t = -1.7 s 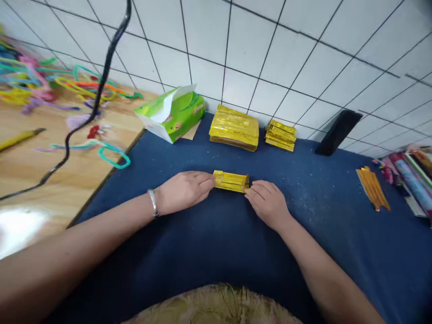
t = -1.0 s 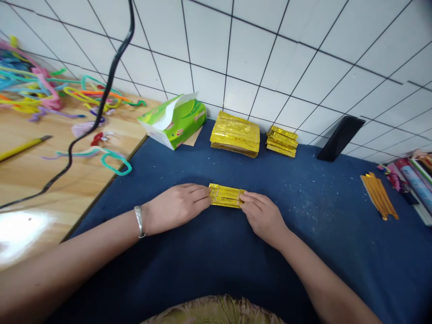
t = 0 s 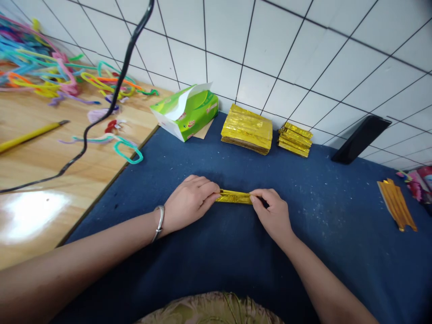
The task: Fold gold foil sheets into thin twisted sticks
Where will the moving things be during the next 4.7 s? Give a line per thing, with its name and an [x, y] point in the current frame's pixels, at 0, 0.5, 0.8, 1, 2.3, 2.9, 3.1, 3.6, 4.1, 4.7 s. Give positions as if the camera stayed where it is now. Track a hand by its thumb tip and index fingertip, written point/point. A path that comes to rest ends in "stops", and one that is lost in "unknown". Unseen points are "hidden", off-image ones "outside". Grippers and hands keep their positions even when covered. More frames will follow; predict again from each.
pleated gold foil sheet: [234, 197] [233, 197] [232, 196] [233, 196] [236, 199] [236, 200] [237, 198] [236, 205] [263, 194] [261, 190]
left hand: [218, 194]/[218, 195] [220, 192]/[220, 192] [220, 189]/[220, 190] [220, 188]/[220, 190] [212, 195]/[219, 197] [215, 198]/[220, 197] [221, 197]/[228, 193] [227, 205]/[229, 203] [257, 196]/[257, 198] [252, 187]/[253, 185]
right hand: [256, 197]/[250, 197] [256, 197]/[250, 198] [256, 197]/[251, 198] [257, 197]/[251, 199] [257, 203]/[254, 206] [260, 205]/[252, 202] [260, 204]/[251, 201] [247, 210]/[242, 203] [267, 198]/[260, 195] [271, 195]/[266, 191]

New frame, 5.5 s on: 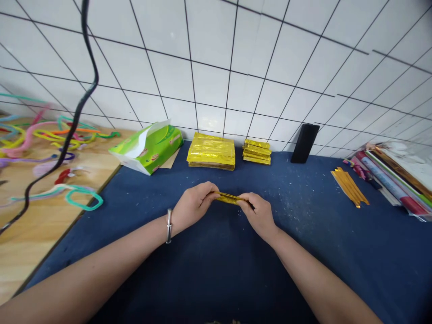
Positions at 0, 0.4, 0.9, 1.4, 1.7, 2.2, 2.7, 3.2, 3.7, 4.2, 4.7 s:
pleated gold foil sheet: [229, 198] [229, 200] [241, 206] [232, 196] [230, 196] [230, 199] [227, 201] [233, 204] [230, 198] stops
left hand: [217, 194]/[218, 196] [218, 197]/[218, 198] [230, 207]/[226, 211] [218, 197]/[215, 199] [216, 194]/[213, 197] [217, 196]/[215, 197] [222, 204]/[216, 201] [231, 210]/[221, 205] [220, 201]/[218, 199] [218, 200]/[213, 200] [214, 198]/[212, 200]
right hand: [241, 201]/[237, 201] [240, 203]/[239, 200] [234, 208]/[237, 213] [247, 200]/[246, 207] [244, 203]/[244, 206] [246, 202]/[242, 203] [238, 206]/[239, 206] [236, 208]/[241, 198] [242, 202]/[240, 197] stops

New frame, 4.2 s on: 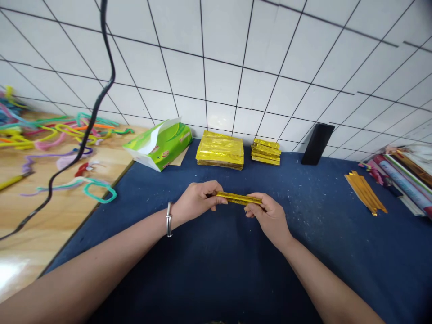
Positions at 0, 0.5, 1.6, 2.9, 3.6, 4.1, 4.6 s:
pleated gold foil sheet: [238, 199] [238, 197] [237, 197] [205, 222] [203, 222] [206, 221] [211, 214]
left hand: [226, 200]/[222, 199] [223, 197]/[220, 199] [223, 199]/[224, 196] [186, 230]/[201, 223] [190, 231]/[204, 219] [186, 223]/[194, 218] [189, 217]/[196, 210]
right hand: [251, 204]/[248, 197] [250, 204]/[247, 198] [252, 203]/[249, 194] [228, 230]/[216, 225] [222, 229]/[211, 218] [232, 225]/[220, 220] [232, 213]/[224, 206]

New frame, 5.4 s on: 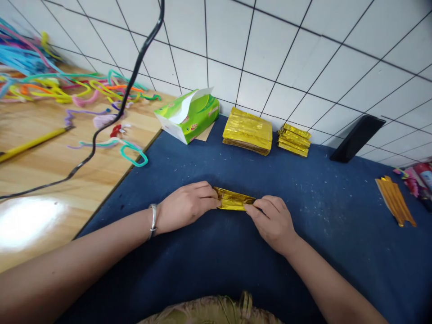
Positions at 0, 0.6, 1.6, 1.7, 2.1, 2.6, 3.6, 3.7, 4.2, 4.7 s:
pleated gold foil sheet: [234, 200] [233, 198] [233, 198] [233, 198] [232, 196] [232, 198] [235, 182] [241, 175] [240, 175] [241, 172]
left hand: [212, 206]/[222, 208] [214, 202]/[219, 203] [214, 199]/[219, 199] [213, 201]/[224, 201] [217, 217]/[224, 212] [212, 219]/[224, 210] [236, 181]/[243, 179] [241, 174]/[247, 174] [225, 179]/[239, 174] [227, 181]/[233, 169]
right hand: [254, 213]/[246, 208] [251, 206]/[248, 211] [250, 205]/[253, 208] [250, 204]/[253, 207] [241, 215]/[233, 209] [255, 214]/[243, 211] [263, 193]/[252, 182] [267, 180]/[257, 167] [258, 180]/[248, 165] [261, 180]/[252, 167]

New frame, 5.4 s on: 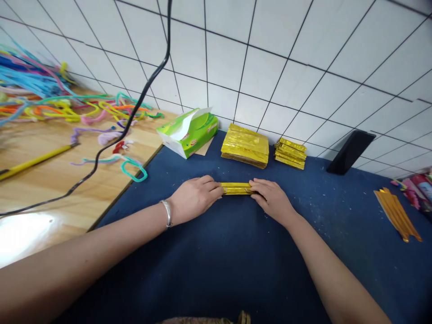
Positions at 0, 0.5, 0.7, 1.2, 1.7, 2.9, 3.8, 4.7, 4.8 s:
pleated gold foil sheet: [236, 188] [236, 187] [237, 188] [236, 188] [236, 188] [236, 185] [238, 189] [262, 198] [261, 197]
left hand: [220, 198]/[223, 194] [222, 189]/[222, 190] [222, 188]/[221, 191] [221, 189]/[220, 189] [221, 190]/[225, 190] [226, 182]/[221, 185] [225, 189]/[223, 190] [255, 197]/[253, 196] [252, 194]/[252, 194]
right hand: [255, 195]/[249, 190] [255, 190]/[252, 193] [254, 189]/[253, 194] [253, 187]/[254, 192] [252, 187]/[249, 188] [254, 185]/[253, 189] [252, 191]/[250, 189] [270, 204]/[268, 202] [272, 204]/[269, 202]

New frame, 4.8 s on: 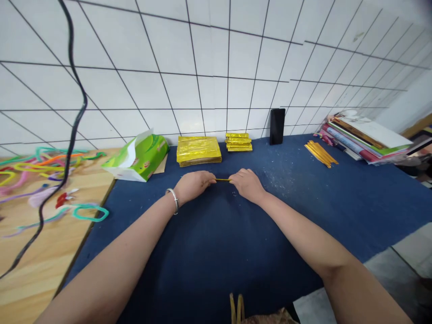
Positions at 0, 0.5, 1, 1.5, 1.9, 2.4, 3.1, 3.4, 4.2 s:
pleated gold foil sheet: [223, 180] [225, 182] [225, 183] [225, 179] [225, 179] [227, 181] [232, 184] [231, 186] [225, 181]
left hand: [214, 181]/[216, 182] [217, 184]/[222, 183] [219, 184]/[217, 183] [218, 178]/[220, 177] [217, 176]/[218, 177] [221, 180]/[222, 181] [229, 185]/[233, 185] [228, 189]/[230, 188] [215, 183]/[213, 182]
right hand: [233, 181]/[232, 181] [232, 183]/[229, 181] [233, 185]/[233, 184] [234, 183]/[233, 181] [234, 183]/[232, 181] [236, 185]/[233, 181] [237, 187]/[234, 183] [237, 189]/[234, 187] [238, 183]/[239, 183]

